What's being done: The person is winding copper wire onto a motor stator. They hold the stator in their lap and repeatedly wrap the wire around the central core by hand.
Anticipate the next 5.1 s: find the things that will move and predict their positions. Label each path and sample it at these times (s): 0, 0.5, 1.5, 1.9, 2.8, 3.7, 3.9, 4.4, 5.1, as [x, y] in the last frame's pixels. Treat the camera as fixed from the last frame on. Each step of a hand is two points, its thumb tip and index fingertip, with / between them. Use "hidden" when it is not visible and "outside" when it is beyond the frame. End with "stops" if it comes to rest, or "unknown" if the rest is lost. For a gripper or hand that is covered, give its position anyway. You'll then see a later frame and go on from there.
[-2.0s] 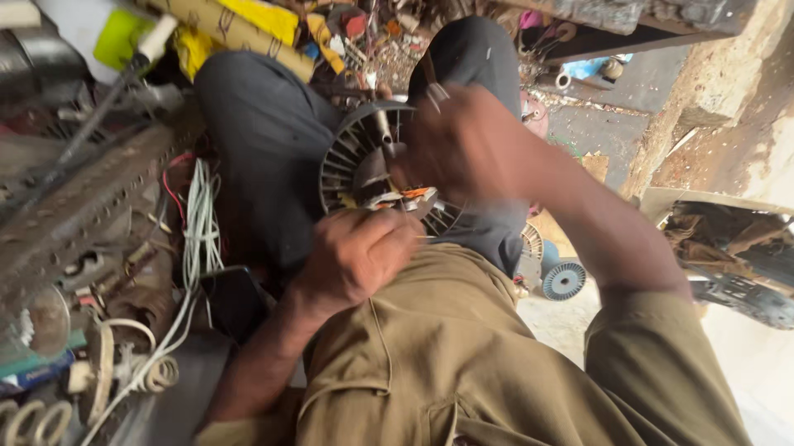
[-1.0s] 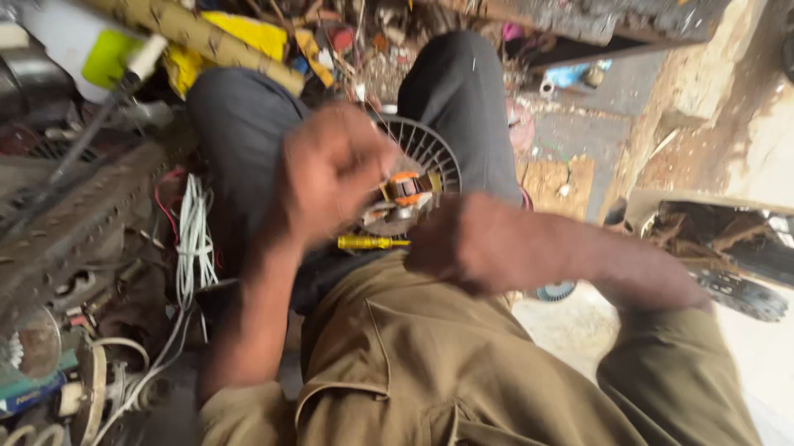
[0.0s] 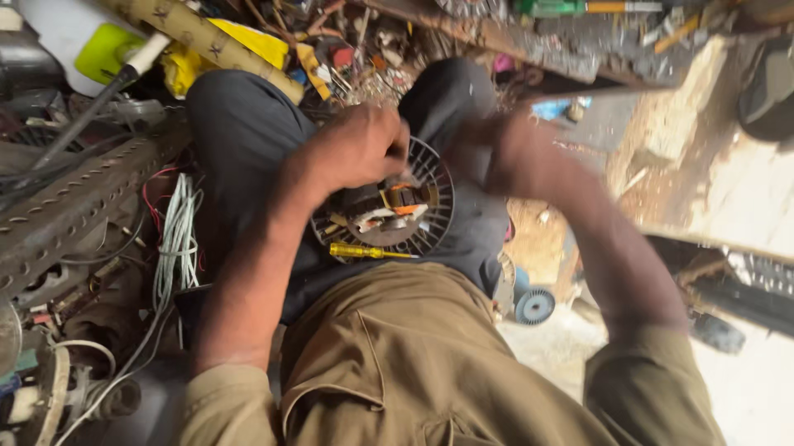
thin copper wire: hidden hidden [405, 105] [409, 108] [418, 112] hidden hidden hidden [424, 129]
left hand: [425, 158]/[407, 143] [417, 168]/[400, 160] [401, 235]/[393, 229] [426, 156]/[402, 146] [410, 237]/[395, 224] [419, 166]/[403, 156] [413, 175]/[411, 164] [424, 152]/[413, 139] [385, 248]/[391, 228]
right hand: [444, 166]/[441, 157] [425, 132]/[424, 125] [427, 109]/[440, 101] [471, 120]/[478, 115] [456, 267]/[439, 250] [457, 139]/[467, 139] [426, 196]/[425, 191] [441, 256]/[431, 243] [428, 206]/[410, 194]

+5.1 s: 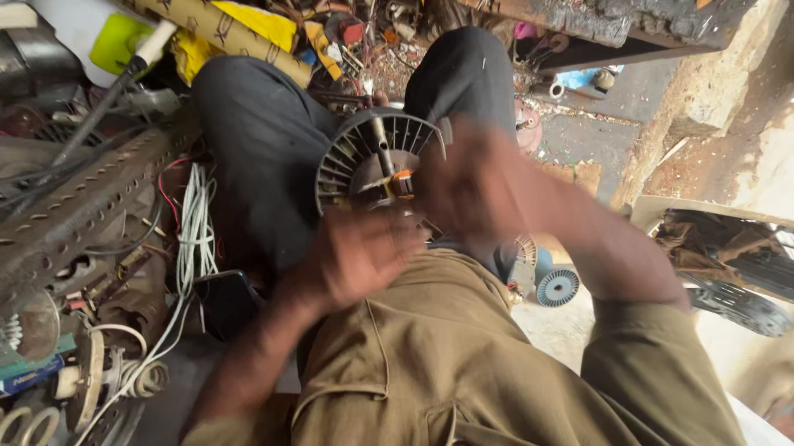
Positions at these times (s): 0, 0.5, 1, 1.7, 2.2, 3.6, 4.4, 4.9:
motor stator with copper coils: [392, 188] [409, 188] [400, 191] [389, 194] [411, 190] [403, 196] [404, 190] [398, 187]
thin copper wire: [434, 109] hidden hidden [422, 97] hidden hidden hidden hidden
left hand: [396, 234]/[401, 214] [398, 171]/[397, 156] [435, 147]/[430, 140] [406, 240]/[406, 227] [412, 204]/[409, 192] [409, 149]/[398, 139] [418, 158]/[414, 144] [424, 137]/[415, 128]
right hand: [440, 190]/[421, 177] [471, 278]/[442, 253] [455, 249]/[449, 232] [430, 199]/[428, 189] [448, 218]/[443, 208] [434, 121]/[437, 111] [446, 223]/[442, 214] [449, 235]/[444, 226]

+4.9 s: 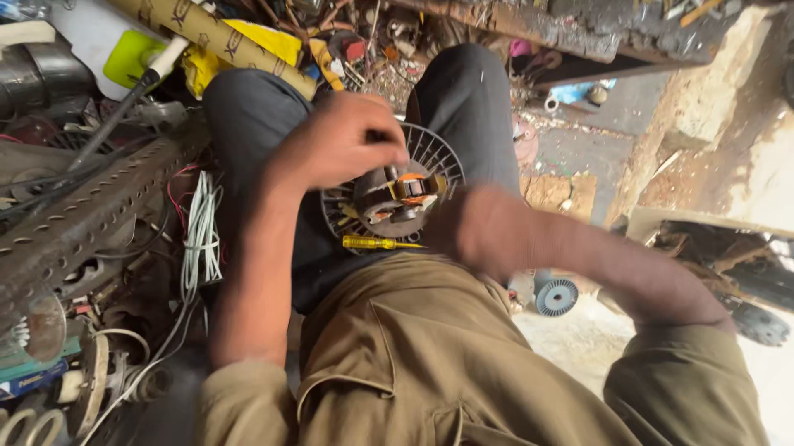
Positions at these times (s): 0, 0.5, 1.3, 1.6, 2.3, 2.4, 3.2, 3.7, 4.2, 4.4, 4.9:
thin copper wire: hidden hidden hidden hidden [445, 95] hidden hidden hidden [433, 99] [434, 93] [436, 80]
left hand: [425, 145]/[417, 136] [433, 153]/[418, 134] [407, 194]/[406, 186] [423, 138]/[405, 128] [427, 151]/[422, 136] [416, 153]/[414, 144] [396, 200]/[381, 199] [383, 221]/[382, 217] [404, 235]/[406, 224] [394, 159]/[381, 155] [388, 205]/[378, 200]
right hand: [450, 240]/[445, 232] [456, 133]/[454, 127] [438, 224]/[430, 213] [453, 121]/[452, 111] [449, 218]/[453, 207] [456, 250]/[456, 236] [413, 148]/[407, 140] [409, 173]/[403, 165] [441, 212]/[433, 196] [422, 130]/[423, 121] [411, 149]/[406, 139]

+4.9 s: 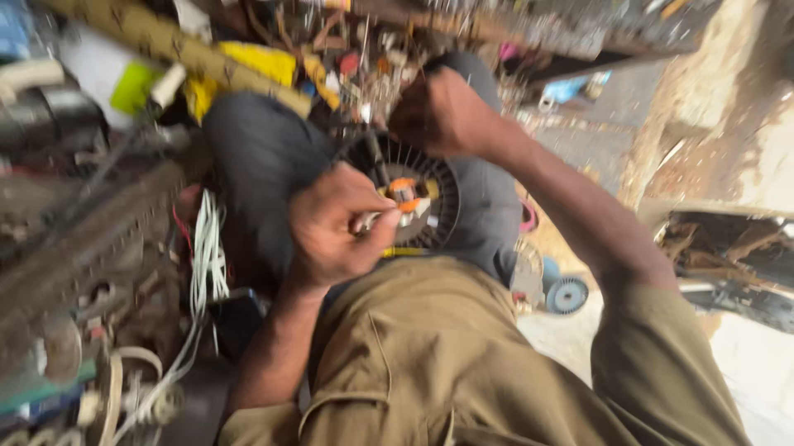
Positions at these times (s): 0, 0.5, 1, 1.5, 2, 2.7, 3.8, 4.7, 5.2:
motor stator with copper coils: [402, 196] [396, 201] [387, 208] [404, 199] [397, 202] [390, 211] [389, 205] [393, 204] [401, 210]
thin copper wire: [425, 89] [426, 76] [410, 109] hidden hidden [409, 112] [432, 105] hidden hidden
left hand: [386, 214]/[376, 209] [394, 234]/[385, 228] [408, 252]/[406, 242] [395, 235]/[403, 206] [412, 163]/[406, 157] [386, 248]/[391, 236] [385, 228]/[384, 217] [420, 162]/[408, 148] [416, 162]/[401, 158]
right hand: [405, 157]/[400, 148] [408, 174]/[392, 161] [422, 204]/[424, 195] [431, 224]/[434, 216] [449, 249]/[436, 237] [427, 200]/[408, 197] [428, 196]/[417, 189] [442, 166]/[434, 159] [435, 139]/[431, 132]

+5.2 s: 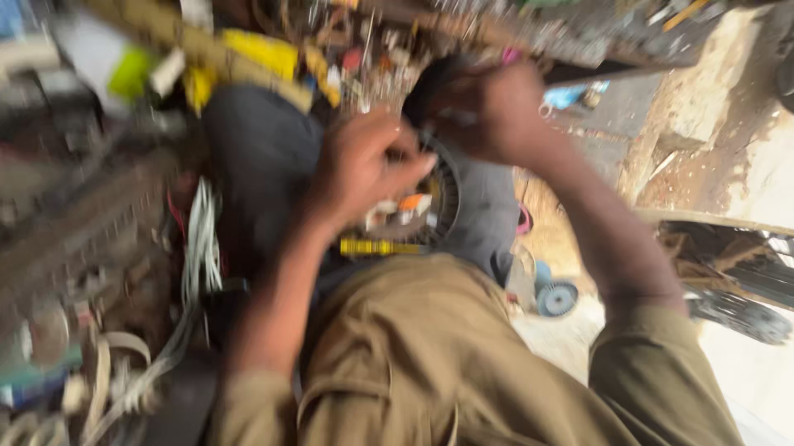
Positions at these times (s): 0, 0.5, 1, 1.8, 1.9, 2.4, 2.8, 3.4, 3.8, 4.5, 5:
motor stator with copper coils: [399, 207] [400, 197] [397, 195] [398, 197] [396, 200] [386, 191] [395, 197] [399, 204] [419, 194] [398, 207] [402, 207]
thin copper wire: hidden hidden hidden [441, 63] [438, 67] [423, 92] [411, 113] stops
left hand: [417, 160]/[403, 155] [382, 178]/[372, 181] [386, 220]/[372, 221] [388, 223]/[376, 210] [387, 220]/[369, 185] [373, 205]/[361, 163] [382, 206]/[364, 163] [382, 191]/[391, 174] [396, 211]/[364, 141] [391, 225]/[376, 171] [397, 222]/[388, 178]
right hand: [436, 138]/[433, 131] [407, 149]/[408, 139] [399, 160]/[391, 153] [417, 127]/[411, 126] [417, 116]/[414, 116] [416, 205]/[395, 154] [424, 173]/[392, 160] [420, 163]/[394, 161] [462, 160]/[425, 150] [415, 231]/[414, 196] [411, 228]/[412, 195]

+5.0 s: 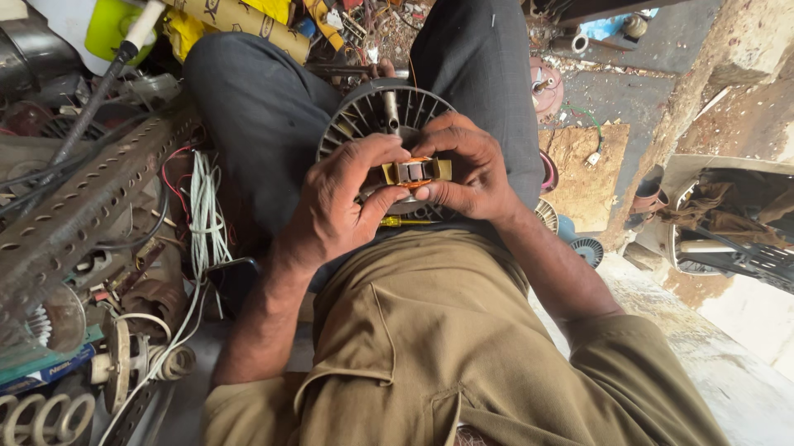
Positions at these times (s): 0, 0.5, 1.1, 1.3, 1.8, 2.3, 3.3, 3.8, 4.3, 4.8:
thin copper wire: [413, 74] [413, 74] [424, 62] [428, 57] [437, 47] [437, 36] [438, 14] [423, 38] [413, 54] hidden
left hand: [406, 190]/[393, 143] [406, 184]/[405, 166] [442, 120]/[429, 106] [410, 147]/[408, 136] [443, 114]/[433, 102] [452, 123]/[431, 108] [403, 189]/[389, 182] [409, 216]/[406, 206] [422, 186]/[423, 175] [437, 102]/[423, 91]
right hand: [421, 195]/[421, 158] [434, 168]/[420, 144] [463, 153]/[456, 147] [457, 246]/[453, 228] [460, 184]/[451, 185] [487, 95]/[500, 99] [428, 104]/[422, 97] [449, 165]/[430, 146] [463, 219]/[451, 211] [479, 252]/[477, 225]

